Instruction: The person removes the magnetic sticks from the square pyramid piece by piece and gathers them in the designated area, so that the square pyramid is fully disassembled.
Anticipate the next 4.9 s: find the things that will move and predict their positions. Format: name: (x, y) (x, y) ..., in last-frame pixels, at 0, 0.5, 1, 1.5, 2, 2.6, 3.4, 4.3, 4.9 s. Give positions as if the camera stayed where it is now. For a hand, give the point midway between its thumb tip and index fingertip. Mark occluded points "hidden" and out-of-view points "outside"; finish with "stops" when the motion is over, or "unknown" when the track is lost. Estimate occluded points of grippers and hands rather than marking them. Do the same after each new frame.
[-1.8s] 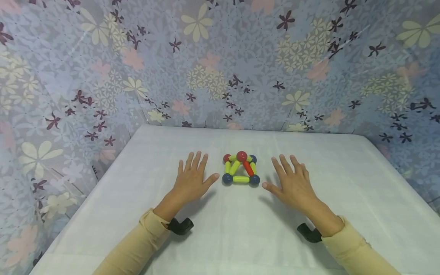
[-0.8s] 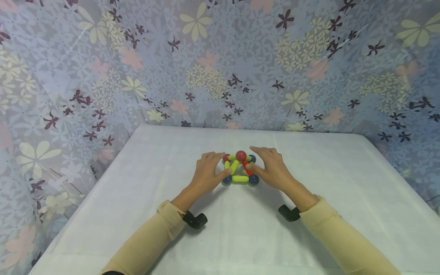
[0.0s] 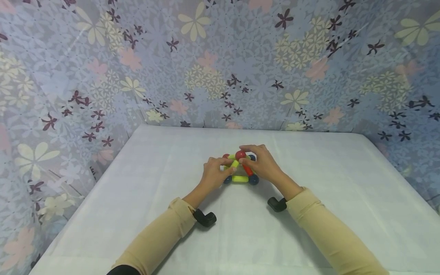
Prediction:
magnetic stick-and-ball frame: (240, 170) (241, 172) (247, 185) (249, 188) stops
red magnetic ball: (241, 156) (242, 158) (247, 170) (249, 173) stops
lime green magnetic stick: (232, 157) (233, 159) (238, 170) (240, 173) (240, 172) (240, 172) (240, 173) (237, 181) (232, 179)
lime green magnetic stick: (234, 166) (235, 168) (240, 181) (242, 184) (239, 185) (235, 188) (236, 190) (253, 197) (255, 197)
red magnetic stick: (247, 170) (249, 172) (255, 184) (257, 189) (257, 187) (257, 187) (257, 187) hidden hidden
left hand: (240, 165) (241, 168) (246, 181) (248, 185) (245, 185) (236, 182) (247, 173) (245, 180) (238, 178)
right hand: (245, 154) (246, 157) (251, 170) stops

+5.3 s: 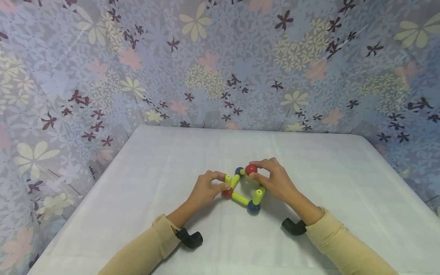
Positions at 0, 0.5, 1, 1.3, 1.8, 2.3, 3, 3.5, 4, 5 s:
magnetic stick-and-ball frame: (247, 190) (250, 192) (250, 192) (250, 192) (243, 197) (243, 197) (243, 197) (243, 197) (241, 197) (210, 192)
red magnetic ball: (251, 170) (253, 163) (253, 163) (253, 163) (244, 167) (244, 167) (261, 164) (284, 178) (281, 185) (253, 182)
lime green magnetic stick: (243, 172) (244, 170) (244, 171) (245, 170) (237, 175) (236, 175) (228, 173) (228, 173) (226, 173) (198, 170)
lime green magnetic stick: (228, 183) (235, 193) (235, 193) (234, 193) (229, 201) (229, 202) (229, 201) (229, 201) (225, 201) (191, 196)
lime green magnetic stick: (257, 197) (267, 197) (267, 197) (268, 197) (263, 201) (263, 201) (262, 201) (263, 202) (259, 201) (223, 197)
red magnetic stick: hidden (259, 174) (259, 174) (259, 174) hidden hidden (258, 174) (270, 181) (268, 185) (238, 182)
left hand: (235, 182) (241, 193) (239, 169) (250, 169) (243, 175) (242, 175) (235, 175) (235, 175) (232, 174) (208, 151)
right hand: (254, 170) (257, 161) (256, 161) (256, 161) (247, 167) (247, 167) (264, 163) (288, 177) (284, 184) (257, 183)

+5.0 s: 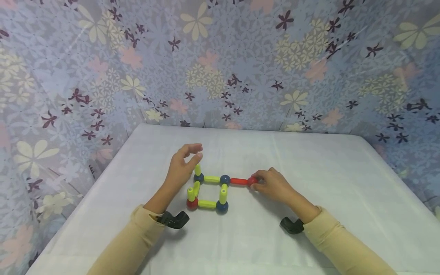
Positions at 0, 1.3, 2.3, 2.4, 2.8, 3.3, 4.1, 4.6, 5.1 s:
red magnetic ball: (253, 182) (253, 182) (271, 171) (273, 164) (277, 152) stops
left hand: (208, 150) (243, 180) (244, 180) (244, 180) (243, 180) (243, 180) (220, 155) (206, 165) (209, 169)
right hand: (257, 183) (257, 183) (276, 170) (278, 164) (282, 152) (283, 150) (260, 159) (223, 176) (223, 181)

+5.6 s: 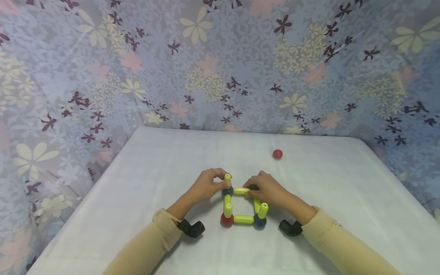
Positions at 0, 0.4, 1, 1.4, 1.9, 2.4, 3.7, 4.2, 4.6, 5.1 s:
lime green magnetic stick: (228, 181) (229, 182) (219, 188) (219, 189) (219, 189) (214, 174) (220, 155) stops
lime green magnetic stick: (228, 210) (233, 211) (234, 211) (234, 211) (234, 211) (234, 211) (234, 211) (234, 211) (232, 207) (227, 185)
lime green magnetic stick: (263, 211) (269, 213) (269, 213) (269, 213) (269, 213) (269, 213) (269, 213) (269, 213) (267, 213) (244, 212)
left hand: (236, 180) (238, 183) (225, 189) (226, 189) (225, 189) (220, 173) (230, 166) (243, 212) (241, 210) (236, 188)
right hand: (250, 192) (255, 193) (251, 191) (238, 190) (239, 190) (240, 190) (240, 190) (241, 190) (241, 188) (258, 187)

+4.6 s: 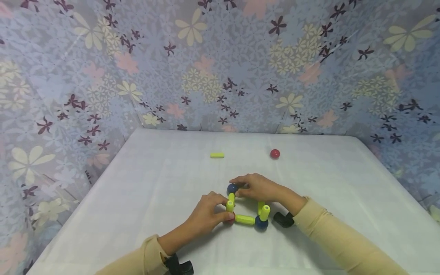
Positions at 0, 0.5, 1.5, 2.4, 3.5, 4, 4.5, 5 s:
lime green magnetic stick: (230, 207) (225, 185) (231, 176) (223, 186) (222, 187) (215, 177) (217, 161) (218, 159)
lime green magnetic stick: (265, 213) (241, 212) (229, 204) (239, 208) stops
red magnetic stick: hidden (276, 221) (261, 233) (273, 236) stops
left hand: (239, 211) (234, 188) (241, 173) (230, 184) (228, 187) (221, 176) (224, 160) (224, 157)
right hand: (238, 188) (256, 187) (250, 187) (257, 190) (241, 188) stops

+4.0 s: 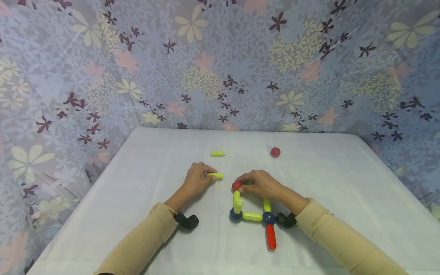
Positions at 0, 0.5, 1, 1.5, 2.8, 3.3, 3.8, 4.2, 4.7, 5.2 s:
lime green magnetic stick: (215, 176) (218, 159) stops
lime green magnetic stick: (238, 206) (238, 206) (238, 206) (238, 206) (229, 177) (231, 176) (226, 180) (223, 186) stops
red magnetic stick: (271, 237) (271, 237) (271, 237) (271, 237) (216, 217) (216, 215) (222, 216) stops
left hand: (222, 174) (224, 158) (224, 155) (238, 192) (236, 179) (238, 177) (235, 182) (230, 186) stops
right hand: (243, 185) (243, 186) (243, 186) (242, 186) (265, 188) (251, 185) (256, 187) (256, 187) (242, 186) (242, 186)

